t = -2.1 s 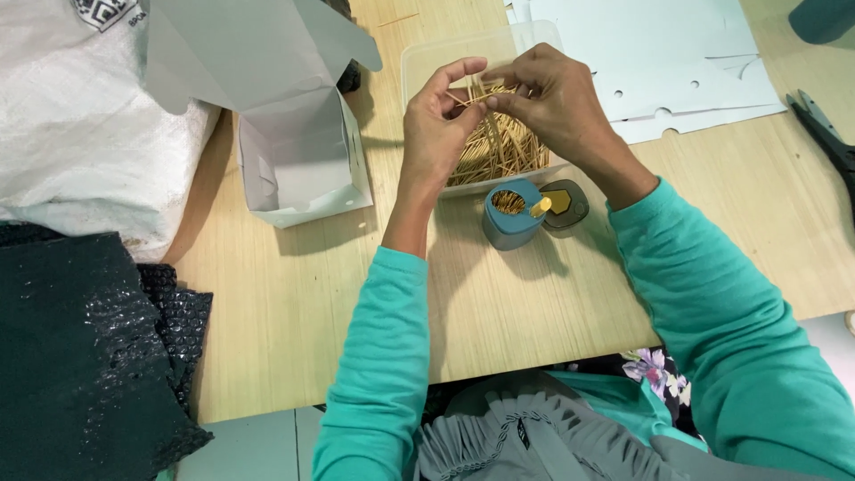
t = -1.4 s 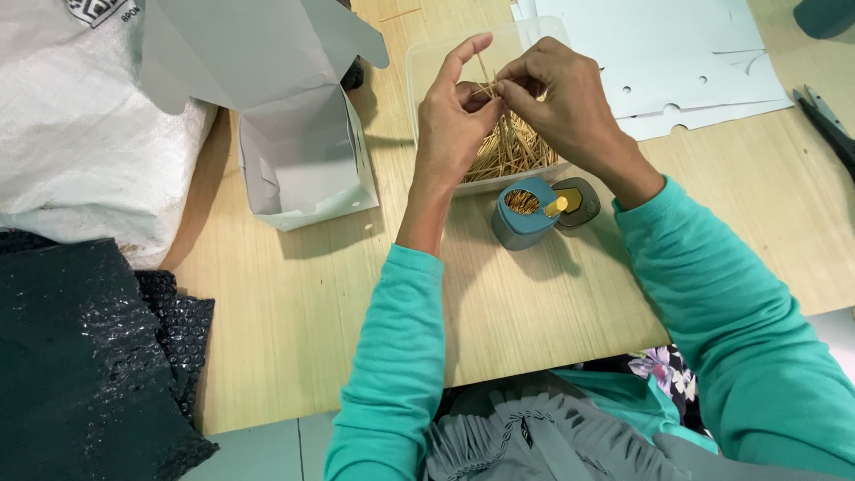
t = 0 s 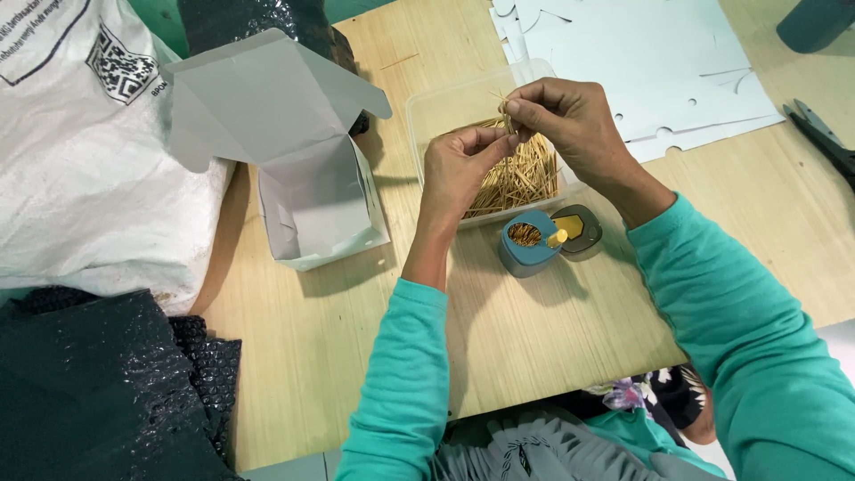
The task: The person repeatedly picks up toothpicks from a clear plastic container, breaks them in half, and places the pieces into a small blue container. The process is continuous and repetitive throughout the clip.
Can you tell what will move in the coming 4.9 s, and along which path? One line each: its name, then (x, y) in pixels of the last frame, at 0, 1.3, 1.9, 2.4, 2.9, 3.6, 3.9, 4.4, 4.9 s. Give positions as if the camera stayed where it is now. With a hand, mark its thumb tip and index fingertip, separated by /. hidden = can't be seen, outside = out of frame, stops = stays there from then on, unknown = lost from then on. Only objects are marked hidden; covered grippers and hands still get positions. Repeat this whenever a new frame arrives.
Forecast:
small blue toothpick holder: (529, 244) (529, 244) (529, 244) (529, 244) (529, 244) (529, 244) (535, 247) (545, 266) (581, 335)
small bunch of toothpicks: (509, 120) (509, 122) (505, 122) (510, 121) (509, 126) (527, 219) (533, 239) hidden hidden
left hand: (519, 139)/(515, 136) (517, 137)/(518, 136) (512, 132)/(512, 144) (521, 138)/(520, 135) (518, 141)/(521, 143) (533, 223)/(530, 219) (539, 263)/(519, 226) (581, 299)/(532, 252) (615, 388)/(582, 316)
right hand: (509, 104)/(505, 111) (516, 104)/(513, 93) (503, 123)/(505, 103) (509, 116)/(500, 87) (509, 123)/(501, 99) (535, 213)/(524, 207) (538, 242)/(526, 238) (555, 284)/(542, 249) (626, 399)/(597, 335)

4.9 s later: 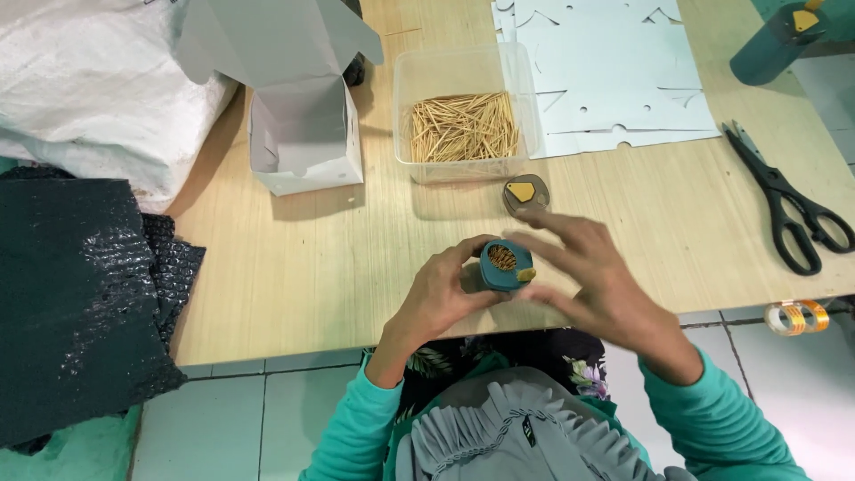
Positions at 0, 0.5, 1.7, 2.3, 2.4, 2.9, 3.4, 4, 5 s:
small blue toothpick holder: (504, 267) (519, 274) (515, 253) (493, 209) (490, 203) stops
gray lid with yellow flap: (525, 195) (537, 205) (578, 225) stops
clear plastic tub of toothpicks: (466, 115) (466, 115) (492, 135) (478, 77) stops
small bunch of toothpicks: hidden hidden hidden hidden hidden hidden (499, 102) (496, 52) (493, 74)
left hand: (517, 298)/(503, 241) (520, 317)/(506, 238) (474, 196)/(478, 188) (479, 158)/(484, 151) (476, 153)/(481, 150) (479, 140)/(476, 129) (473, 108)/(474, 116) (448, 58)/(469, 50) (495, 81)/(489, 91)
right hand: (519, 297)/(504, 240) (522, 231)/(529, 205) (522, 283)/(522, 241) (507, 247)/(499, 189) (518, 256)/(532, 197) (538, 109)/(515, 94) (507, 113)/(507, 113) (507, 63)/(504, 60) (502, 37)/(493, 15)

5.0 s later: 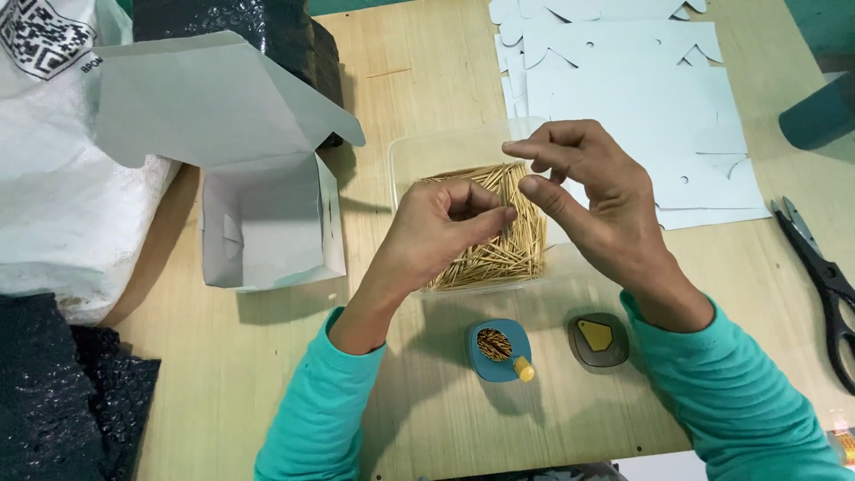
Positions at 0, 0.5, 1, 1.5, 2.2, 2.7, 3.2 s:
small bunch of toothpicks: (508, 200) (514, 202) (511, 219) (509, 223) (502, 226) (511, 231) (509, 304)
left hand: (511, 211)/(502, 222) (518, 217)/(511, 224) (512, 229)/(508, 234) (508, 230)/(502, 244) (505, 233)/(501, 238) (518, 244)/(518, 243) (521, 312)/(490, 335)
right hand: (525, 184)/(512, 148) (533, 184)/(517, 167) (524, 207)/(523, 197) (519, 212)/(523, 192) (546, 184)/(552, 164) (516, 223)/(510, 219) (520, 311)/(506, 291)

